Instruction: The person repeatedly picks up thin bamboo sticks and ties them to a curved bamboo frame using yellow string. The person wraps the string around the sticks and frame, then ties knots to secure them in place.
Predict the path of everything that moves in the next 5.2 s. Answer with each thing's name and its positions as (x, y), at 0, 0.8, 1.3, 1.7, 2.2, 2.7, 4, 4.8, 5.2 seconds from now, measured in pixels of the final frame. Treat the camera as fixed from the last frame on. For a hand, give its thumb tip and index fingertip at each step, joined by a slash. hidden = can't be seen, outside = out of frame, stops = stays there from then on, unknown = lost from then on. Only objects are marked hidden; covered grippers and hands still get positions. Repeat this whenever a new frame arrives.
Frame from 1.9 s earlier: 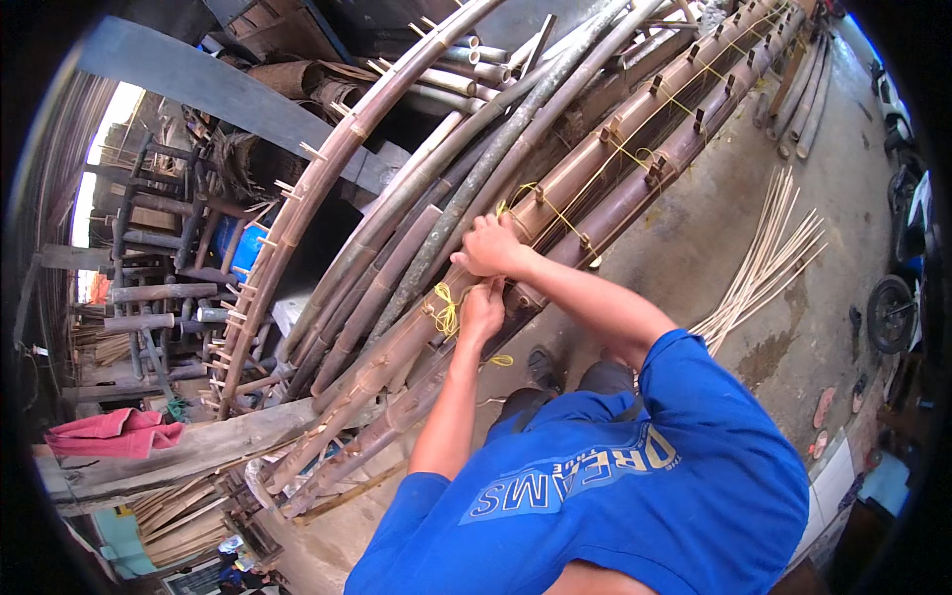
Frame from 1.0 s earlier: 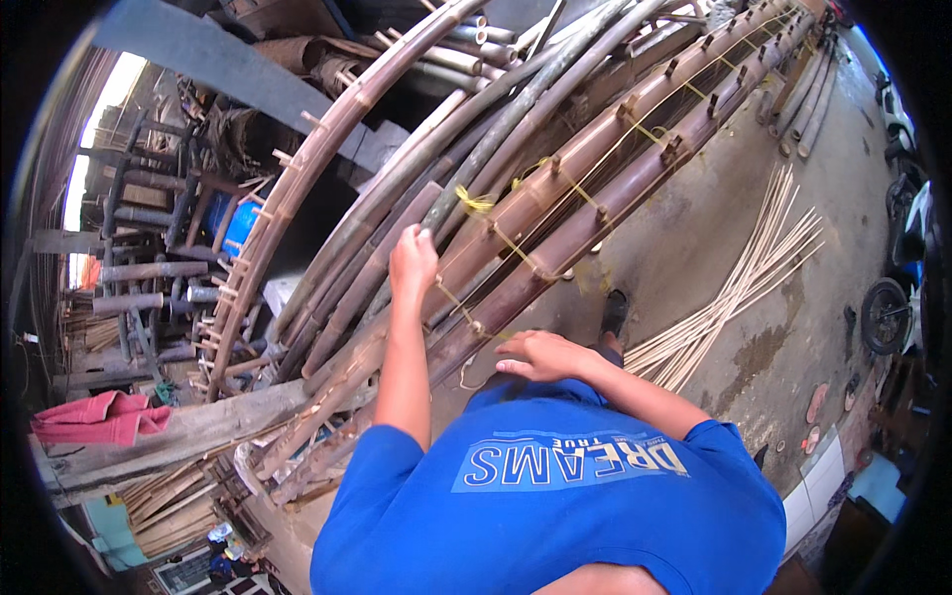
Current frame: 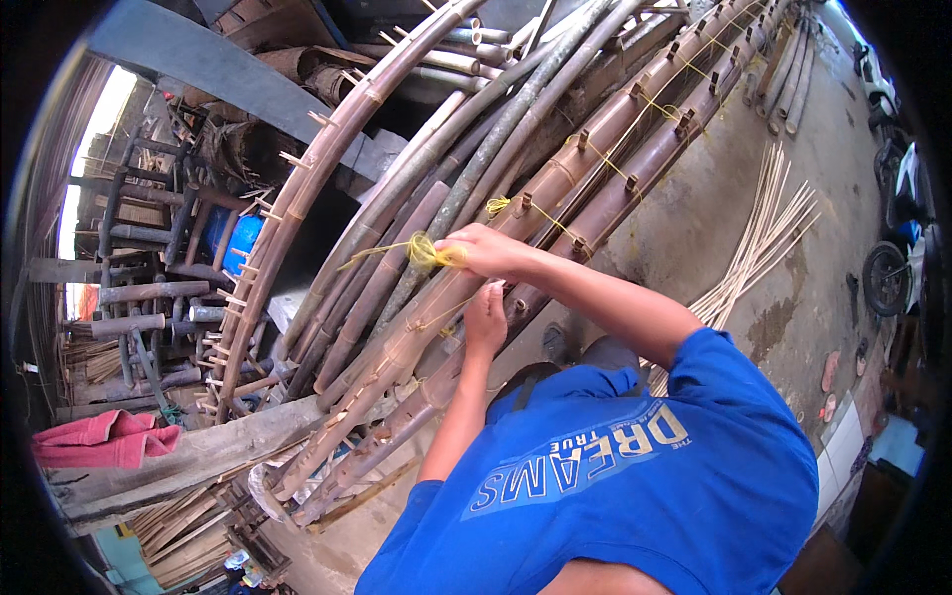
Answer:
thin bamboo stick: hidden hidden hidden (721, 315) (796, 284) (865, 108) (795, 5) (768, 0) (767, 5)
left hand: (498, 290)/(504, 284) (501, 177)/(478, 189) (718, 332)/(715, 321) (702, 344)/(700, 341) (710, 341)/(702, 337) (799, 158)/(792, 145) (790, 14)/(777, 0) (768, 6)/(763, 7) (769, 12)/(763, 9)
right hand: (447, 263)/(469, 279) (606, 298)/(600, 286) (714, 298)/(709, 299) (718, 318)/(718, 321) (791, 286)/(789, 291) (843, 113)/(837, 110) (816, 113)/(813, 116) (797, 39)/(794, 43) outside

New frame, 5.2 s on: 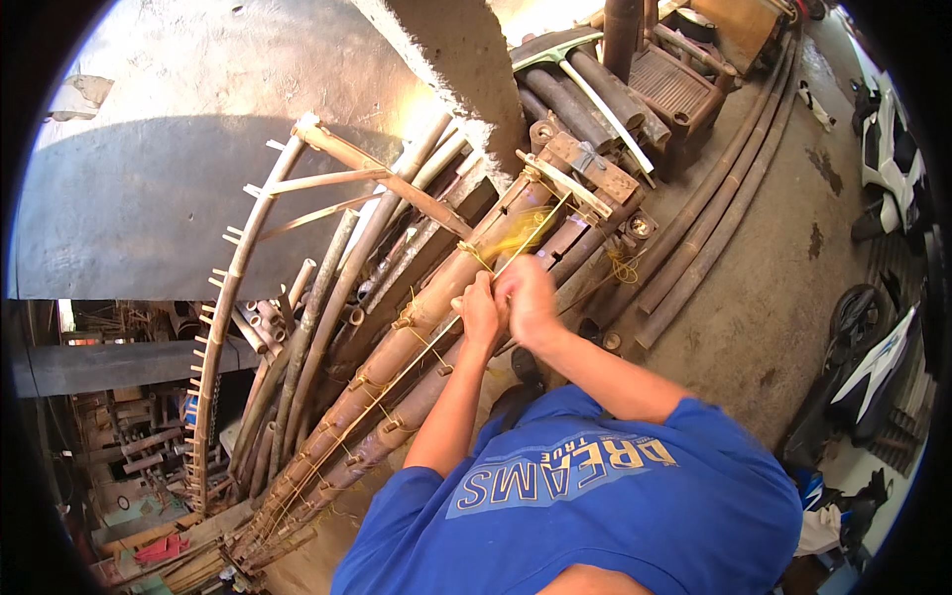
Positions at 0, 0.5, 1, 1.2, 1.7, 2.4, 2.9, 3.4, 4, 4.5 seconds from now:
thin bamboo stick: (446, 327) (435, 343) (452, 318) (452, 318) (454, 325) (438, 338) (405, 372) (374, 406) (362, 418) (399, 355)
yellow string: (509, 242) (476, 276) (485, 274) (488, 265) stops
yellow string: (558, 198) (558, 198) (558, 198) (558, 198) (618, 248) (579, 247) (533, 209) (584, 167) stops
yellow string: (428, 345) (428, 345) (428, 345) (428, 345) (428, 345) (428, 345) (444, 347) (460, 349) (440, 361) (432, 330)
left hand: (500, 286)/(493, 277) (490, 281)/(495, 285) (442, 226)/(435, 235) (534, 216)/(524, 215) (562, 215)/(552, 215) (554, 207)/(554, 214) (487, 153)/(485, 158) (452, 342)/(440, 332) (430, 335)/(434, 337) (370, 303)/(370, 296)
right hand: (515, 267)/(507, 274) (498, 342)/(523, 336) (577, 316)/(558, 300) (625, 236)/(615, 234) (627, 231)/(613, 250) (603, 277)/(625, 278) (588, 283)/(598, 286) (474, 344)/(463, 344) (455, 417)/(476, 415) (424, 457)/(418, 445)

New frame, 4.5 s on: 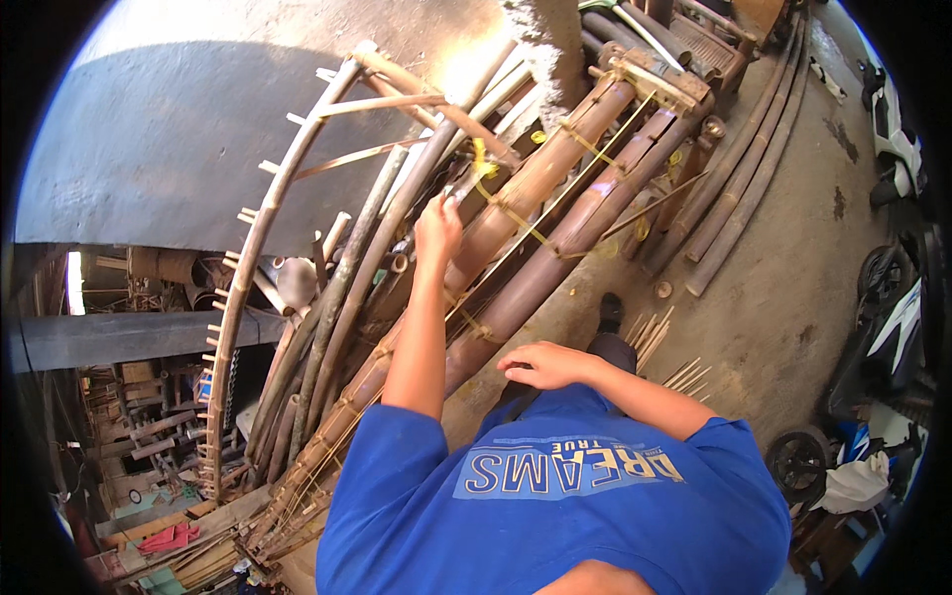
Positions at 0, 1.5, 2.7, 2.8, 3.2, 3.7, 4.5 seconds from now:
thin bamboo stick: (446, 312) (446, 312) (446, 312) (446, 312) (388, 386) (380, 391) (361, 411)
yellow string: (521, 223) (459, 305) (459, 305) (459, 305) hidden hidden hidden
yellow string: (466, 315) (402, 371) (400, 360) (402, 370) stops
yellow string: hidden hidden hidden (372, 416) (275, 399) (369, 419) (342, 425)
left hand: (446, 199)/(443, 196) (366, 320)/(368, 312) (373, 308)/(374, 298) (357, 330)/(355, 318) (369, 407)/(362, 390) (359, 407)/(365, 402) (351, 437)/(345, 425)
right hand: (511, 379)/(499, 368) (443, 416)/(437, 410) (431, 455)/(417, 441) (409, 474)/(402, 462) (299, 422)/(308, 423) (382, 473)/(401, 470) (311, 462)/(305, 466)

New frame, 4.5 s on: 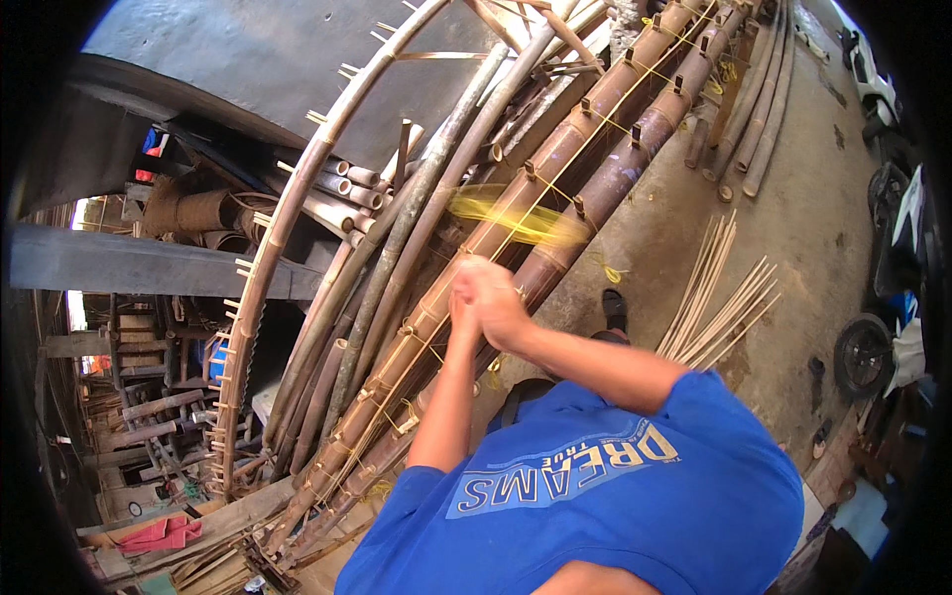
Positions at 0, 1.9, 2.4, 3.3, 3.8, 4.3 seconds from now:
thin bamboo stick: (498, 253) (458, 312) stops
yellow string: (513, 220) (495, 267) (495, 267) hidden hidden hidden
yellow string: hidden (423, 375) (428, 360) (425, 352) stops
yellow string: hidden hidden hidden (306, 376) (379, 411) (394, 403)
left hand: (490, 280)/(480, 266) (431, 336)/(435, 336) (398, 279)/(402, 280) (388, 388)/(394, 381) (352, 346)/(360, 345) (361, 341)/(365, 338)
right hand: (470, 262)/(452, 280) (432, 394)/(454, 396) (465, 424)/(462, 415) (345, 425)/(368, 424) (411, 469)/(430, 464) (416, 451)/(436, 448)

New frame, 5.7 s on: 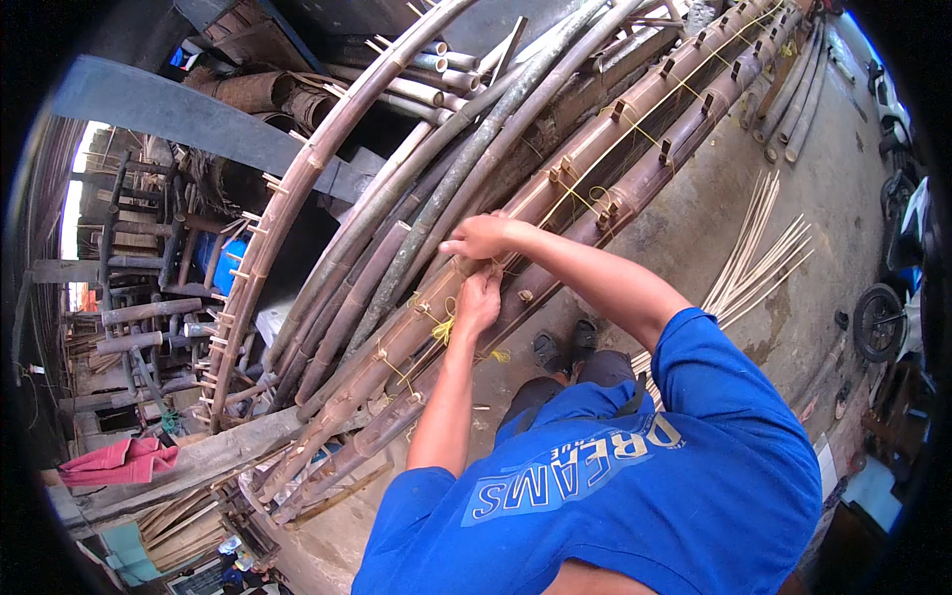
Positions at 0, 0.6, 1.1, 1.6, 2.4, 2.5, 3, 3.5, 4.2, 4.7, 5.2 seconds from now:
thin bamboo stick: (565, 196) (555, 200) (555, 200) (549, 210) (527, 236) (527, 236) (524, 244) (506, 262) hidden hidden hidden
yellow string: hidden hidden hidden hidden hidden hidden (370, 409) (415, 389) hidden hidden hidden
yellow string: (446, 324) (501, 276) (500, 274) (500, 274) (500, 274) (500, 274) hidden hidden hidden hidden hidden
left hand: (496, 273)/(498, 267) (445, 206)/(458, 208) (419, 305)/(416, 307) (450, 328)/(452, 321) (385, 293)/(385, 288) (373, 331)/(373, 327) (409, 374)/(413, 366) (381, 368)/(391, 364) (359, 304)/(353, 302) (662, 373)/(662, 358) (618, 411)/(623, 399)
right hand: (434, 242)/(459, 239) (542, 359)/(557, 361) (487, 380)/(476, 376) (389, 305)/(408, 305) (460, 417)/(455, 403) (444, 425)/(439, 415) (359, 358)/(380, 343) (431, 442)/(451, 441) (479, 399)/(479, 395) (673, 349)/(668, 350) (682, 353)/(680, 356)

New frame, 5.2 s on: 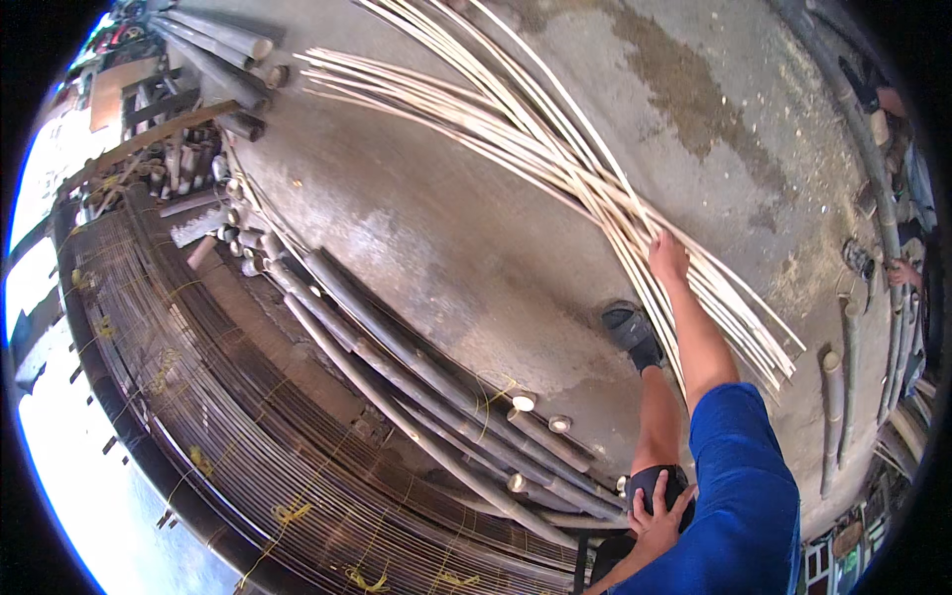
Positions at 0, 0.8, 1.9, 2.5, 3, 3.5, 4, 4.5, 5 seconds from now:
thin bamboo stick: (654, 231) hidden (102, 482) (73, 320) (77, 319) (72, 338) (71, 317) (71, 310) (59, 319)
yellow string: hidden hidden hidden (67, 284) (67, 284) (74, 325) (65, 288) stops
yellow string: hidden hidden hidden hidden (61, 249) (61, 249) (61, 249) (61, 244) (66, 301)
left hand: (693, 513)/(689, 483) outside/(341, 582) (117, 491)/(125, 485) (81, 302)/(87, 305) (82, 281)/(87, 280) (79, 279)/(85, 277) (81, 314)/(83, 306) (78, 238)/(82, 245) (69, 245)/(75, 243)
right hand: (656, 244)/(662, 242) (129, 575)/(153, 583) (105, 398)/(122, 389) (72, 221)/(81, 223) (68, 251)/(74, 256) (72, 322)/(81, 315) (55, 261)/(58, 241) (43, 226)/(45, 230) (57, 285)/(62, 270)

